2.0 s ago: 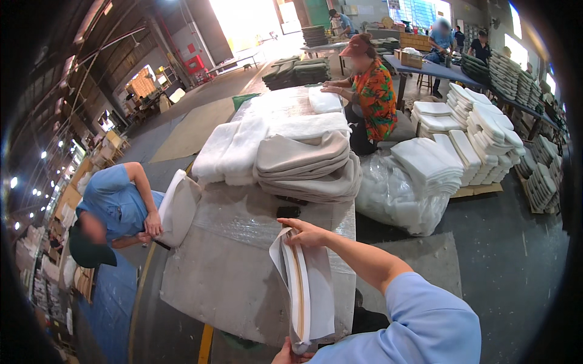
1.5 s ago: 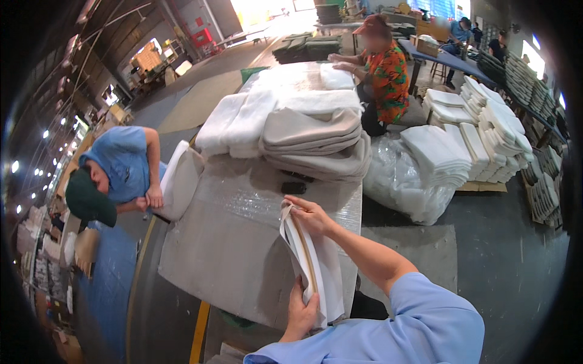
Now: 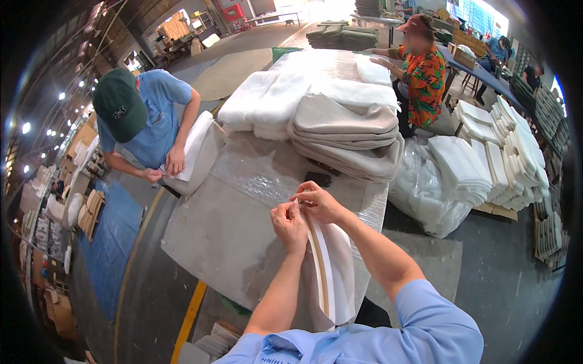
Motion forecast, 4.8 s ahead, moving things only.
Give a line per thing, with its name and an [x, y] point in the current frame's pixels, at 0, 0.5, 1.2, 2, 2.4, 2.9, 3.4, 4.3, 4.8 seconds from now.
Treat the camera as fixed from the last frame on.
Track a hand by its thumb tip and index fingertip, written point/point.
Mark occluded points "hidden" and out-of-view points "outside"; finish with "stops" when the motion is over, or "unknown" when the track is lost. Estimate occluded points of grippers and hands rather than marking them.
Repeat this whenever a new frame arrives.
grey fabric-covered chair cushion: [326, 268] [323, 268] [319, 266] [328, 261] [342, 264] [311, 260] [320, 288] [331, 313] [330, 314]
left hand: [292, 201]/[292, 206] [309, 181]/[310, 185] [290, 193]/[305, 192] [314, 310]/[321, 311] [309, 306]/[322, 308] [238, 271]/[241, 267] [240, 299]/[253, 303] [306, 298]/[299, 287] [309, 286]/[301, 295]
right hand: [296, 206]/[293, 202] [298, 209]/[298, 210] [302, 214]/[298, 213] [333, 181]/[326, 183] [321, 194]/[320, 188] [381, 211]/[366, 220] [385, 244]/[375, 252] [355, 273]/[357, 268] [345, 266]/[343, 271]

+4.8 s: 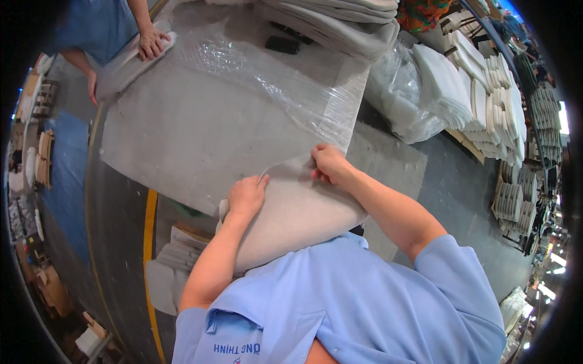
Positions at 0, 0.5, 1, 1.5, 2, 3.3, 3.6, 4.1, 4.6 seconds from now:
grey fabric-covered chair cushion: [293, 211] [300, 211] [286, 213] [288, 211] [287, 205] [274, 209] [244, 189] [207, 139] [301, 171]
left hand: [267, 175]/[258, 186] [271, 176]/[262, 187] [259, 180]/[250, 189] [261, 174]/[253, 181] [258, 171]/[249, 178] [147, 178]/[157, 174] [228, 216]/[236, 210] [235, 141]/[248, 131] [301, 172]/[308, 183]
right hand: [312, 151]/[308, 157] [315, 149]/[316, 154] [290, 170]/[297, 169] [295, 161]/[299, 160] [291, 160]/[291, 153] [308, 215]/[295, 192] [299, 197]/[296, 170] [292, 188]/[295, 138] [347, 166]/[334, 159]

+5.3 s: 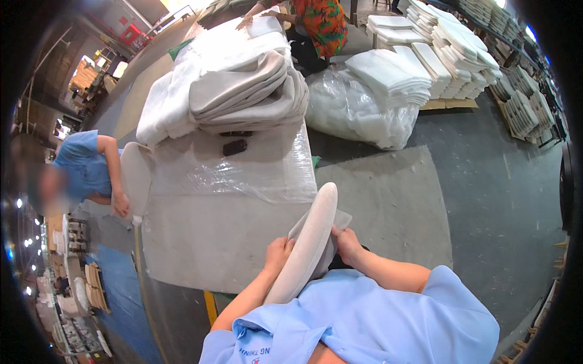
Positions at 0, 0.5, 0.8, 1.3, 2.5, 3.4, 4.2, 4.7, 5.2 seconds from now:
grey fabric-covered chair cushion: [308, 244] [319, 246] [327, 251] [329, 244] [321, 254] [308, 254] [324, 254] [310, 255] [317, 257]
left hand: [295, 238]/[290, 243] [299, 223]/[296, 231] [300, 225]/[298, 229] [305, 220]/[301, 226] [293, 247]/[286, 251] [292, 289]/[292, 278] [292, 269]/[292, 261] [304, 278]/[303, 265] [301, 266]/[302, 255]
right hand: [332, 225]/[328, 227] [335, 213]/[325, 215] [334, 220]/[324, 223] [335, 216]/[326, 220] [331, 221]/[321, 227] [326, 213]/[335, 186] [317, 209]/[332, 190] [319, 250]/[318, 238] [308, 250]/[310, 235]

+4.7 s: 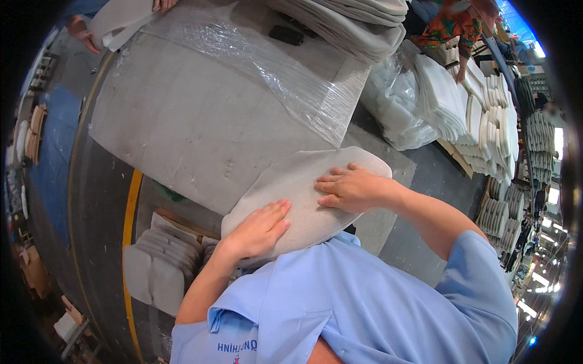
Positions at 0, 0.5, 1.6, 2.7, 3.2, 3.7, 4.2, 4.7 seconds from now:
left hand: [287, 223]/[286, 204] [284, 205]/[284, 191] [280, 198]/[277, 185] unknown
right hand: [322, 203]/[319, 186] [302, 192]/[304, 175] [319, 239]/[301, 204] [321, 219]/[313, 201] [327, 228]/[325, 224] [360, 186]/[363, 181] [309, 227]/[309, 203] [336, 167]/[358, 160]

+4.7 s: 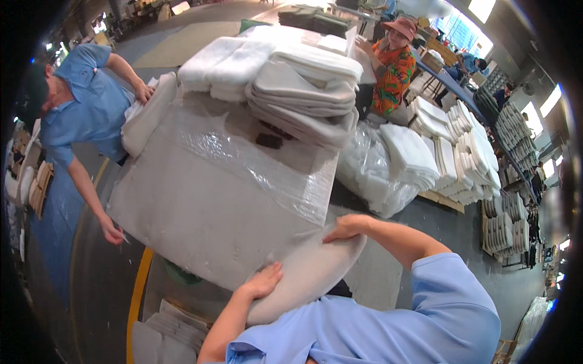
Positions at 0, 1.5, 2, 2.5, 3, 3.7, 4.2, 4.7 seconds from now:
grey fabric-covered chair cushion: [305, 271] [288, 274] [293, 263] [295, 268] [298, 287] [264, 284] [267, 276] [267, 270]
left hand: [282, 273]/[280, 263] [256, 302]/[237, 309] [245, 295]/[242, 306] [238, 285]/[241, 296] [237, 283]/[240, 292] [243, 290]/[226, 303] [229, 284]/[235, 295] [242, 298]/[239, 299]
right hand: [322, 242]/[341, 234] [329, 243]/[343, 231] [326, 239]/[342, 238] [313, 231]/[317, 238] [321, 223]/[321, 229] [284, 240]/[268, 219] [258, 216]/[251, 193] [274, 195]/[269, 186]

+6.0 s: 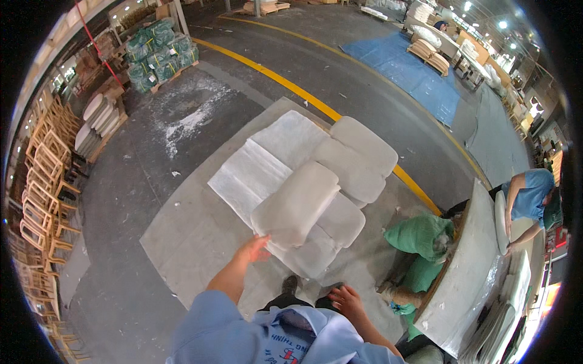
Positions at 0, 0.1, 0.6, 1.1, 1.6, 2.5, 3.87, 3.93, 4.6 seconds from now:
grey fabric-covered chair cushion: [295, 204] [294, 201] [290, 197] [291, 201] [316, 205] [418, 215] hidden hidden hidden
left hand: [274, 228]/[270, 231] [275, 231]/[269, 236] [278, 217]/[272, 220] [266, 222]/[262, 221] [278, 227]/[283, 228] [398, 309]/[393, 307] [458, 327]/[453, 324] [459, 329]/[454, 326] [471, 331]/[465, 326]
right hand: [344, 288]/[342, 285] [360, 303]/[359, 303] [361, 338]/[360, 338] [357, 325]/[359, 324] [346, 333]/[347, 334] outside outside outside outside

